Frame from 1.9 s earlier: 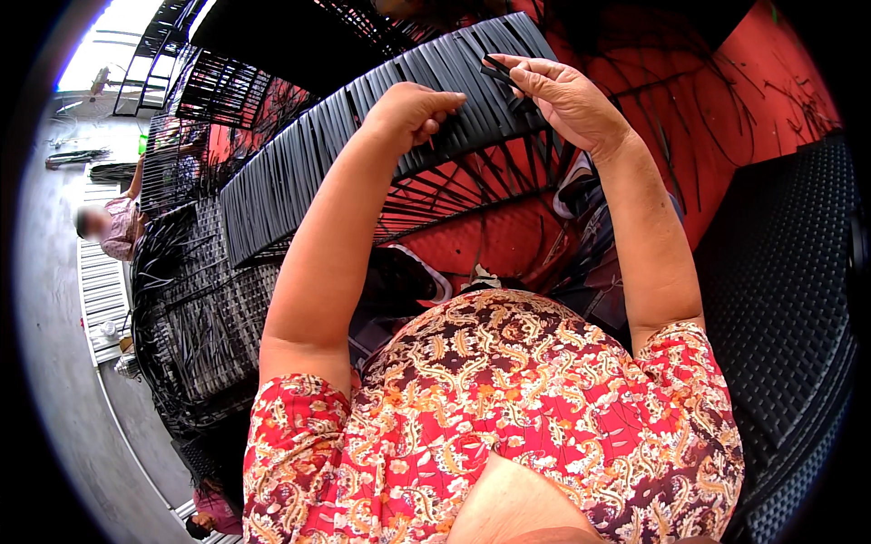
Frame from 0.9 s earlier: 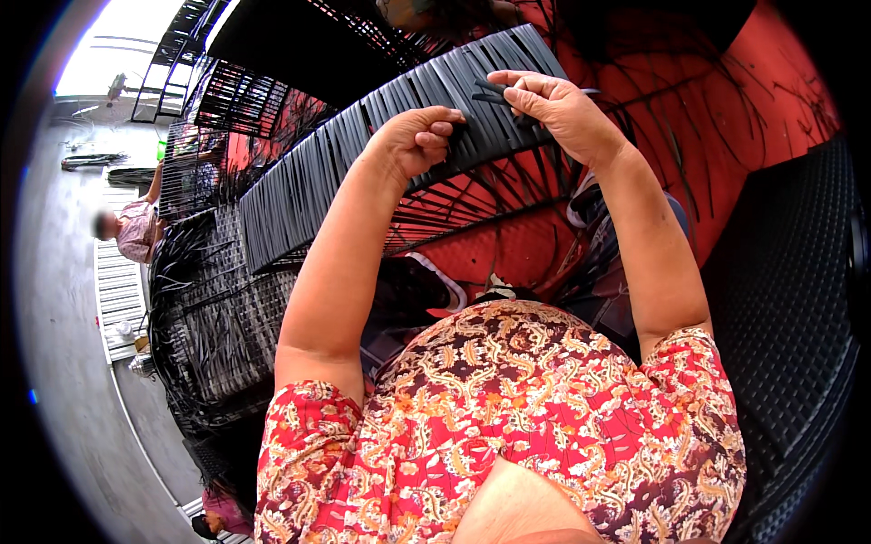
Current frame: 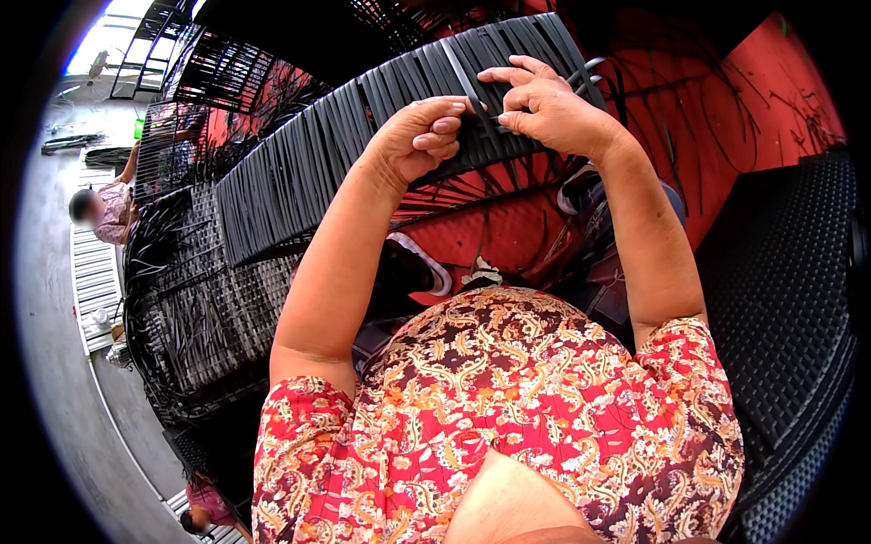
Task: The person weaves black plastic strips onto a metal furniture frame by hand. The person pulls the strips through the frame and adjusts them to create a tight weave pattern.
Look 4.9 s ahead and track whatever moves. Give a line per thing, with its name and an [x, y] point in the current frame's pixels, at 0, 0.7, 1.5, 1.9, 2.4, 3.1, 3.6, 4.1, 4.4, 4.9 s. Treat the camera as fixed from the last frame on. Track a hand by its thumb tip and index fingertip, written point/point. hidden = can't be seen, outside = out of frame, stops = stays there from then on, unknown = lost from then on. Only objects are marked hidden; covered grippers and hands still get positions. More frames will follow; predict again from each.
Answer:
pair of black plastic weaving strips: [501, 122] [488, 120] [474, 109] [456, 105] [459, 95] [465, 100] [470, 119] [460, 123] stops
left hand: [458, 102]/[475, 105] [482, 123]/[474, 123] [462, 105]/[455, 107] [429, 108]/[425, 107] [441, 102]/[422, 114] [432, 107]/[447, 112] [434, 106]/[453, 106] [452, 131]/[447, 131] [448, 129]/[443, 125] [447, 137]/[436, 133]
right hand: [504, 118]/[512, 119] [494, 112]/[508, 112] [490, 98]/[485, 83] [471, 108]/[481, 113] [476, 97]/[487, 110] [481, 98]/[492, 110] [482, 114]/[490, 114] [470, 118]/[476, 111] [467, 118]/[473, 109] [474, 118]/[476, 112]

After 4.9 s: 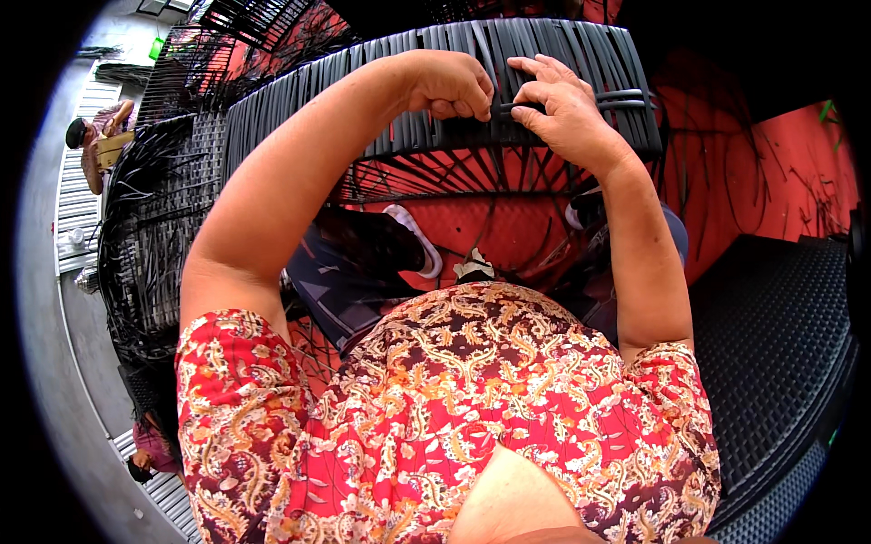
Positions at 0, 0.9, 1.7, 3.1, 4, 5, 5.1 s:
pair of black plastic weaving strips: [502, 110] [458, 115] [472, 83] [483, 91] [474, 117] [469, 108] [462, 107]
left hand: [486, 120]/[477, 113] [440, 120]/[439, 119] [465, 94]/[439, 103] [443, 81]/[441, 86] [466, 123]/[458, 120] [448, 110]/[446, 103] [448, 114]/[448, 106]
right hand: [518, 109]/[518, 103] [469, 113]/[474, 111] [496, 91]/[499, 107] [495, 93]/[506, 109] [484, 113]/[489, 110] [490, 98]/[494, 80] [473, 107]/[470, 91]

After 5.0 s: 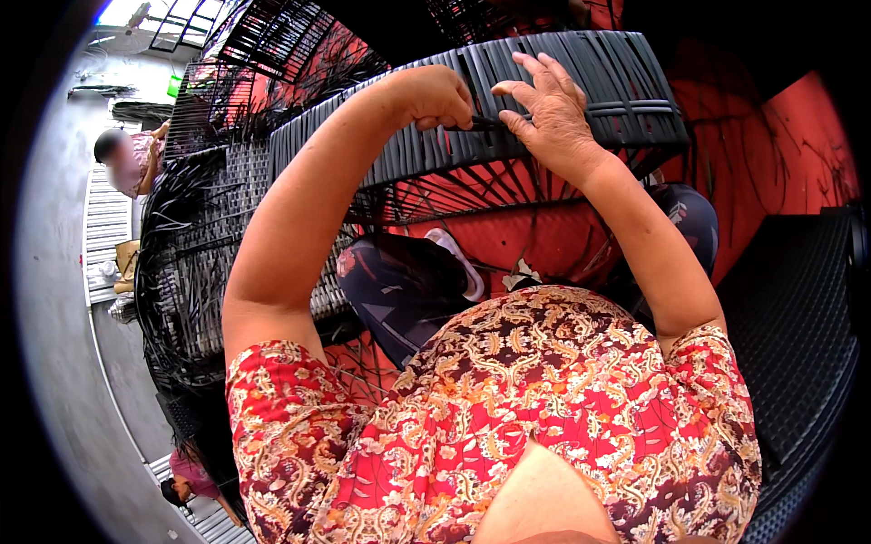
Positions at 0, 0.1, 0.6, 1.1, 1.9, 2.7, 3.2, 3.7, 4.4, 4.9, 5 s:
pair of black plastic weaving strips: [487, 124] [480, 123] [474, 103] [492, 102] [491, 97] [492, 123] [492, 121] [500, 113] [491, 114] [456, 124] [451, 129]
left hand: [468, 128]/[465, 121] [468, 132]/[467, 124] [445, 110]/[445, 106] [491, 111]/[472, 122] [471, 104]/[471, 105] [481, 129]/[483, 123] [482, 128]/[484, 122] [482, 120]/[483, 114] [482, 125]/[482, 121] [446, 136]/[449, 129] [437, 139]/[440, 131]
right hand: [505, 112]/[506, 94] [490, 123]/[486, 108] [487, 106]/[497, 120] [508, 107]/[516, 118] [505, 101]/[510, 112] [501, 125]/[506, 124] [500, 124]/[506, 120] [503, 124]/[504, 110] [500, 120]/[499, 109] [470, 126]/[465, 116] [460, 133]/[466, 131]

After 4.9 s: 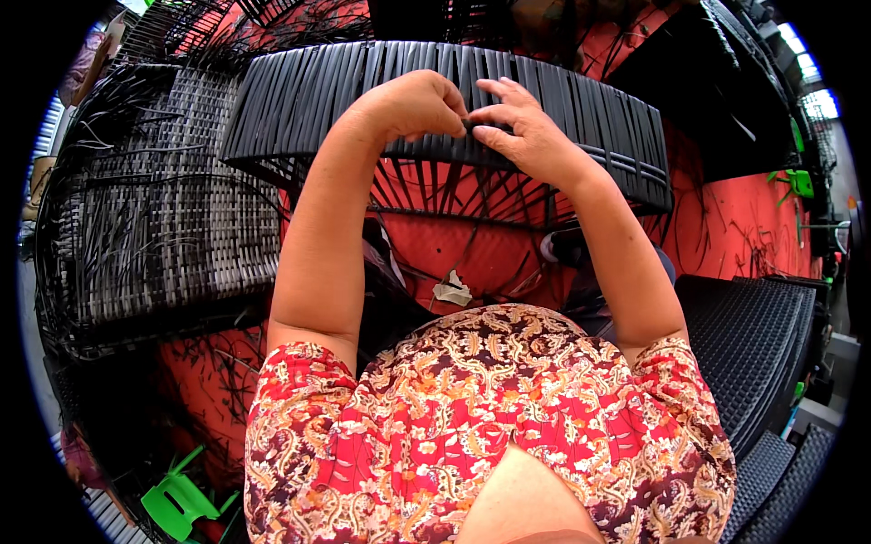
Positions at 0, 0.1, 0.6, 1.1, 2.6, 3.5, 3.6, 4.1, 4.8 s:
pair of black plastic weaving strips: [470, 124] [464, 126] [486, 96] [488, 91] [485, 90] [472, 92] [476, 100] [461, 116] [457, 118]
left hand: [459, 131]/[460, 125] [449, 131]/[451, 125] [456, 114]/[450, 103] [467, 117]/[448, 111] [446, 105]/[431, 99] [439, 92]/[442, 93] [437, 90]/[441, 95] [435, 107]/[447, 100] [445, 120]/[449, 113]
right hand: [482, 131]/[478, 119] [472, 134]/[473, 134] [501, 107]/[497, 125] [507, 104]/[500, 122] [502, 103]/[493, 120] [487, 104]/[483, 118] [489, 104]/[489, 121] [469, 126]/[470, 133] [467, 124]/[470, 123]

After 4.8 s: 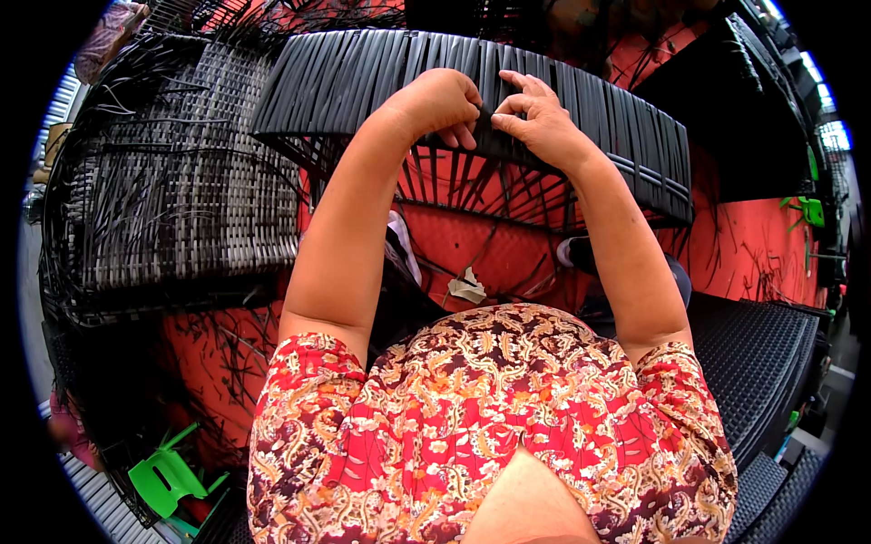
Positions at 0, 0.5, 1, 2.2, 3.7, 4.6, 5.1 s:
pair of black plastic weaving strips: [486, 116] [459, 110] [475, 78] [474, 80] [469, 80] [474, 97] [470, 103]
left hand: [474, 115]/[477, 109] [431, 99]/[437, 103] [420, 78]/[419, 72] [454, 86]/[445, 88] [455, 68]/[449, 53] [437, 101]/[446, 101] [432, 104]/[446, 100]
right hand: [495, 122]/[498, 121] [493, 109]/[493, 92] [492, 88]/[483, 105] [490, 91]/[482, 105] [485, 93]/[477, 106] [486, 99]/[484, 112] [479, 104]/[482, 121]

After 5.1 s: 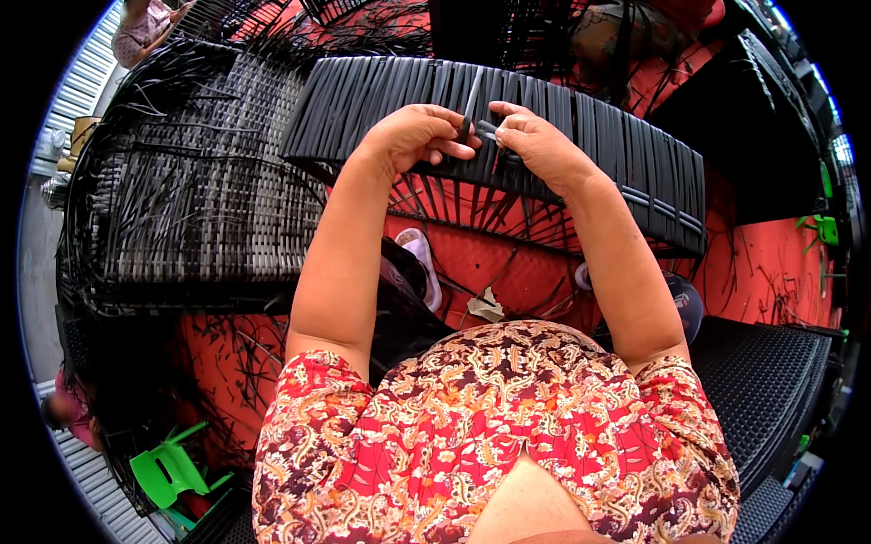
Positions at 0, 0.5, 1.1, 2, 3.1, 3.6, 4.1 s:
pair of black plastic weaving strips: [487, 131] [487, 135] [481, 131] [465, 129] [452, 131] [447, 135] [437, 114]
left hand: [453, 131]/[466, 127] [457, 126]/[468, 124] [455, 127]/[465, 123] [450, 120]/[462, 108] [429, 123]/[441, 113] [433, 127]/[437, 116] [437, 108]/[428, 101]
right hand: [496, 132]/[498, 148] [499, 137]/[502, 148] [488, 132]/[495, 142] [469, 135]/[474, 137] [482, 119]/[478, 117] [473, 132]/[471, 129] [428, 101]/[425, 96]

